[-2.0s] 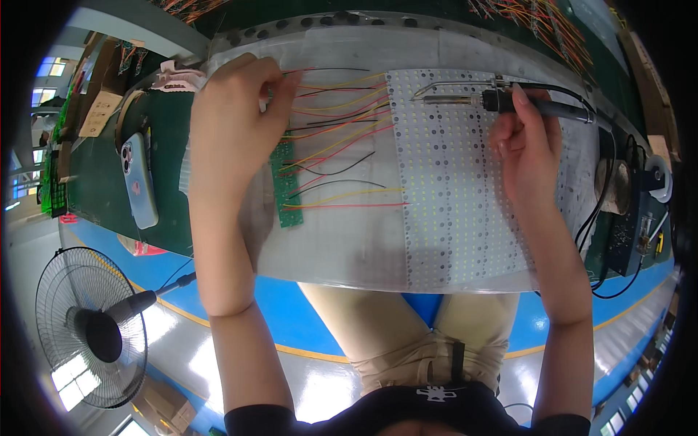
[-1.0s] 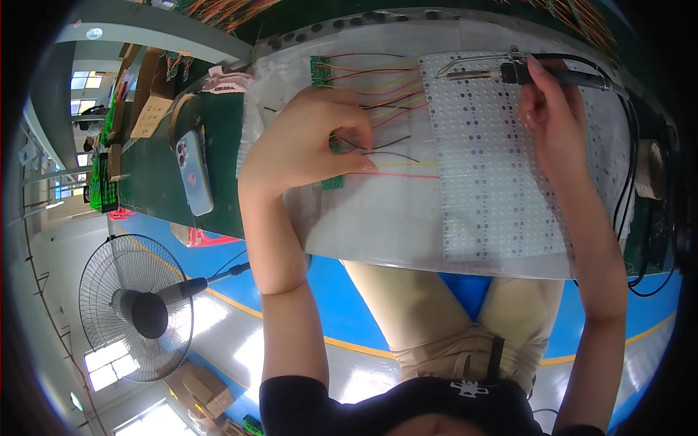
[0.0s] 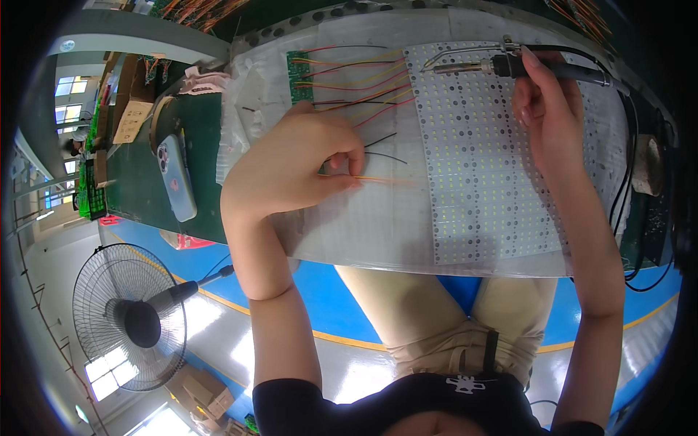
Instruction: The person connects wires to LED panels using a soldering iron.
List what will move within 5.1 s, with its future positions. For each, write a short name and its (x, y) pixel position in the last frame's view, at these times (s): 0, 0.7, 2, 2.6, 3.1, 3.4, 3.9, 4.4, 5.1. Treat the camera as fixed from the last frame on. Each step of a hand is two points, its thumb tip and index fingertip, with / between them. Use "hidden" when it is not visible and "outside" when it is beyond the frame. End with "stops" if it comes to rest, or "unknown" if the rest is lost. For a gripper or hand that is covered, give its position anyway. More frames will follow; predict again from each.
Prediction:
soldering iron with solder feed tube: (513, 66) (511, 68) (510, 84) (505, 87) (504, 89) (505, 88) (505, 90) (504, 89) (511, 88)
left hand: (353, 185)/(350, 168) (386, 172)/(390, 167) (386, 120)/(385, 120) (387, 117)/(389, 115) (389, 115)/(387, 115) (387, 117)/(386, 116) (388, 117)/(387, 117) stops
right hand: (526, 57)/(522, 56) (527, 56)/(521, 63) (520, 71)/(521, 75) (517, 74)/(515, 78) (517, 76)/(514, 77) (516, 76)/(515, 78) (516, 77)/(515, 79) (516, 78)/(515, 79) (527, 75)/(523, 74)

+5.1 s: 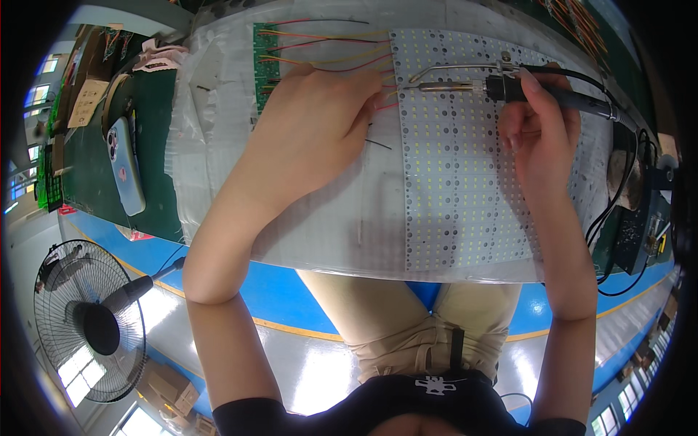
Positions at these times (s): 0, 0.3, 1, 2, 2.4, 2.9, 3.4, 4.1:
soldering iron with solder feed tube: (506, 89) (508, 86) (509, 86) (508, 92) (505, 93) (503, 94) (503, 96) (522, 86)
left hand: (369, 101)/(367, 104) (368, 105)/(368, 103) (369, 134)/(369, 114) (357, 106)/(361, 102) (351, 109)/(360, 102) unknown
right hand: (528, 79)/(521, 77) (529, 75)/(526, 84) (531, 75)/(526, 81) (530, 78)/(524, 85) (528, 79)/(524, 86) (522, 81)/(518, 87) (520, 82)/(516, 89) (545, 78)/(536, 83)

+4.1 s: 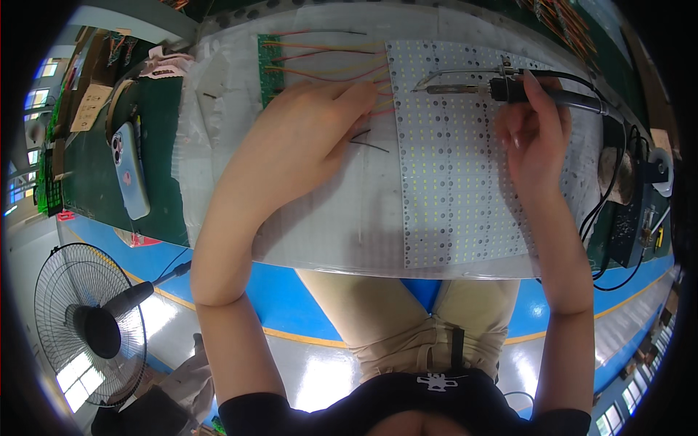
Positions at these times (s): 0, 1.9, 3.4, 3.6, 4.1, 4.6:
soldering iron with solder feed tube: (509, 90) (505, 82) (524, 79) stops
green circuit board strip with wires: (268, 97) hidden (277, 67) stops
green circuit board strip with wires: hidden outside (289, 206) (294, 215) stops
left hand: (352, 119)/(357, 111) outside (277, 215)/(271, 219) (271, 204)/(267, 194) (289, 152)/(296, 136) (288, 151)/(293, 137)
right hand: (530, 81)/(523, 87) (512, 72)/(510, 76) (538, 69)/(538, 80) stops

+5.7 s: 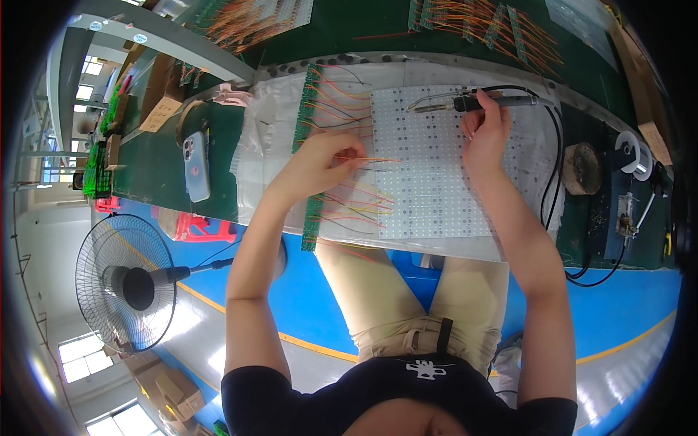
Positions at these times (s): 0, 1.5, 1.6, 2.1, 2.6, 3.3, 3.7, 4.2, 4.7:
soldering iron with solder feed tube: (471, 102) (482, 107) (479, 106) (446, 123) (441, 124) (440, 125) (440, 125) (446, 121) (448, 119)
left hand: (361, 163)/(361, 158) (367, 161)/(365, 160) (359, 148)/(356, 146) (355, 147)/(350, 148) (355, 150)/(350, 150) (353, 149)/(350, 150) (353, 149)/(351, 149) (352, 151)/(351, 147) (354, 152)/(363, 145)
right hand: (482, 90)/(484, 100) (497, 97)/(488, 104) (495, 97)/(487, 105) (455, 112)/(455, 113) (450, 114)/(451, 115) (449, 115)/(449, 116) (448, 116)/(450, 116) (458, 110)/(457, 112) (460, 108)/(461, 111)

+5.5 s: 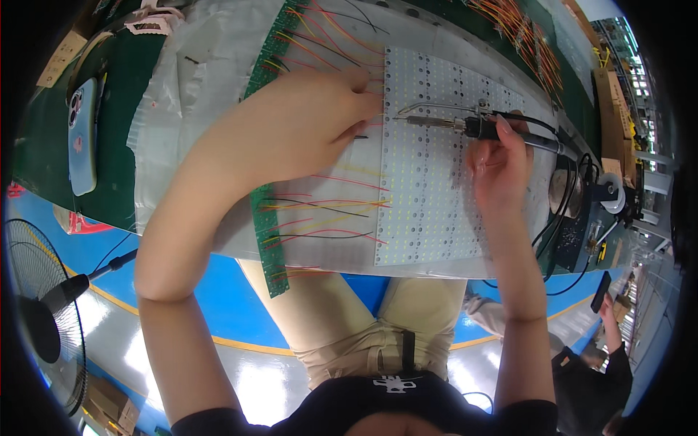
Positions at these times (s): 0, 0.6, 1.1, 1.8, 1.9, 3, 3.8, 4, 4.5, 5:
soldering iron with solder feed tube: (485, 129) (482, 133) (480, 134) (487, 132) (487, 131) (477, 123) (472, 123) (472, 123) (474, 130) (471, 136)
left hand: (352, 126)/(363, 117) (351, 126)/(356, 115) (344, 126)/(353, 115) (347, 126)/(353, 114) (351, 127)/(350, 115) (256, 185)/(259, 157) (344, 177)/(347, 161) (344, 164)/(345, 151) (346, 142)/(350, 134) (352, 125)/(353, 119)
right hand: (507, 123)/(498, 122) (500, 125)/(494, 129) (495, 129)/(494, 130) (507, 127)/(501, 126) (508, 127)/(501, 126) (491, 116)/(486, 120) (485, 115)/(480, 121) (487, 115)/(480, 121) (487, 122)/(483, 127) (488, 126)/(486, 130)

